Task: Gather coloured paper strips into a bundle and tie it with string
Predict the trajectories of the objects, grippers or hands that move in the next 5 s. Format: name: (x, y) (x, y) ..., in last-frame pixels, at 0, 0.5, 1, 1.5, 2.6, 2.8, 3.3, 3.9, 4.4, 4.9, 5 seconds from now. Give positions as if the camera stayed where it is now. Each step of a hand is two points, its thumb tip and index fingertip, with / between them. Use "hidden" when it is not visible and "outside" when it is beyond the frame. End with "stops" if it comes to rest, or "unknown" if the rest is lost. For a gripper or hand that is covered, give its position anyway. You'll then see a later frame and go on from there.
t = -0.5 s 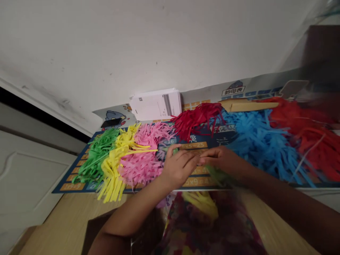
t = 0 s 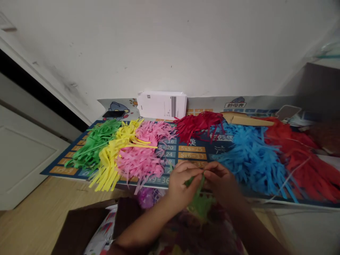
green paper tassel: (200, 198) (183, 184) (177, 191) (191, 178) (195, 175) (182, 166) (189, 164) (213, 184) (207, 193) (195, 193) (192, 194)
white string: (292, 174) (292, 174) (292, 174) (292, 174) (292, 174) (292, 174) (292, 174) (289, 169) (295, 167) (206, 168) (201, 169)
left hand: (202, 174)/(206, 174) (181, 153)/(182, 159) (184, 159)/(185, 165) (199, 173)/(201, 177) (202, 173)/(204, 172) (205, 172)/(208, 171) (213, 170)/(215, 171) (222, 170)/(215, 175) (217, 171)/(212, 175) (196, 168)/(191, 168) (194, 167)/(189, 167)
right hand: (203, 173)/(206, 172) (206, 132)/(203, 134) (207, 146)/(207, 146) (207, 176)/(206, 175) (211, 173)/(209, 173) (213, 172)/(210, 172) (219, 173)/(216, 172) (296, 132)/(301, 134) (311, 125)/(307, 130) (214, 175)/(212, 177) (210, 175)/(209, 177)

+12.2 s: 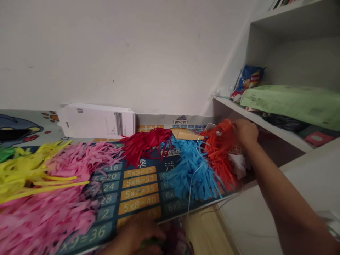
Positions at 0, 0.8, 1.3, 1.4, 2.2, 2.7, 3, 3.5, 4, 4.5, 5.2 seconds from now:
orange paper tassel: (219, 138) (182, 155) (104, 199) (101, 203) (139, 194) (153, 189) (149, 191) (145, 190) (144, 191) (147, 187) (139, 179)
right hand: (234, 125)/(234, 124) (182, 143)/(179, 143) outside/(93, 249) outside/(90, 234) (158, 178)/(157, 178) (182, 177)/(176, 174) (161, 209)/(159, 187) (154, 185)/(153, 190) (151, 184)/(154, 185) (153, 179)/(155, 173) (147, 179)/(148, 182)

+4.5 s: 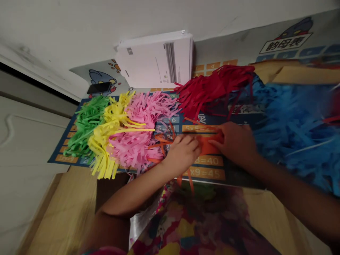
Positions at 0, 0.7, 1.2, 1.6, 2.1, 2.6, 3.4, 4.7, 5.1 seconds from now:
orange paper tassel: (206, 145) (198, 135) (205, 150) (207, 152) (207, 148) (205, 149) stops
left hand: (197, 150)/(198, 148) (191, 144)/(190, 147) (198, 155)/(199, 156) (192, 157)/(194, 155) (194, 151)/(193, 153) (193, 154)/(195, 154) (193, 148)/(187, 154) (196, 152)/(196, 153) (192, 152)/(191, 154)
right hand: (214, 138)/(217, 132) (209, 138)/(208, 140) (212, 155)/(208, 153) (230, 154)/(222, 151) (225, 149)/(224, 153) (220, 157)/(216, 154) (220, 149)/(225, 155) (214, 153)/(211, 155) (220, 151)/(221, 153)

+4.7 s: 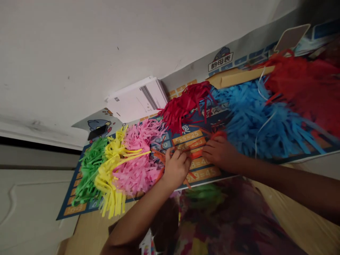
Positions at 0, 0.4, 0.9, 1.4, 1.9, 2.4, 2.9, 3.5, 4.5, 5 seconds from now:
orange paper tassel: (196, 154) (198, 155) (198, 155) (199, 153) (197, 155) (198, 155) (200, 155) (227, 202) (191, 180) (196, 188)
left hand: (190, 158)/(190, 159) (187, 159)/(187, 161) (187, 156)/(184, 160) (196, 157)/(193, 156) (189, 161)/(189, 162) (189, 159)/(190, 158) (197, 156)/(196, 156) (204, 198)/(210, 192) (186, 161)/(192, 166) (194, 166)/(197, 171)
right hand: (204, 154)/(203, 156) (209, 150)/(211, 151) (209, 148)/(213, 150) (201, 151)/(205, 153) (209, 149)/(210, 151) (207, 149)/(209, 150) (203, 152)/(206, 154) (207, 195)/(210, 195) (209, 125)/(207, 126) (214, 111)/(216, 111)

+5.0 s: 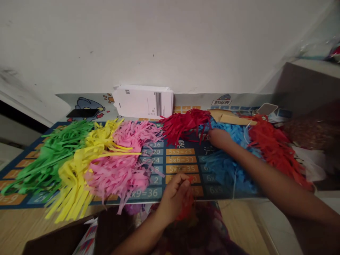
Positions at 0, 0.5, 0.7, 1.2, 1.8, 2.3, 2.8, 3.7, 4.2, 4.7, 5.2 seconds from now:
orange paper tassel: (186, 201) (190, 209) (188, 204) (190, 186) (190, 190) (192, 191) (195, 185) (193, 214) (179, 214) stops
white string: (235, 183) (235, 183) (235, 183) (235, 183) (235, 183) (235, 183) (236, 180) (208, 171) (194, 180) (193, 185) (193, 184)
left hand: (190, 178)/(188, 184) (196, 186)/(192, 191) (191, 179)/(188, 185) (192, 183)/(195, 183) (197, 188)/(196, 179) (196, 190)/(200, 188) (199, 187)/(197, 190) (204, 188)/(202, 191) (183, 188)/(181, 184) (184, 185)/(180, 182) (184, 186)/(178, 183)
right hand: (209, 136)/(210, 137) (207, 134)/(208, 133) (203, 157)/(201, 155) (199, 183)/(204, 181) (199, 185)/(200, 183) (202, 187)/(200, 183) (228, 161)/(227, 156) (205, 173)/(203, 180) (202, 190)/(199, 192) (202, 197)/(194, 196) (202, 192)/(196, 194)

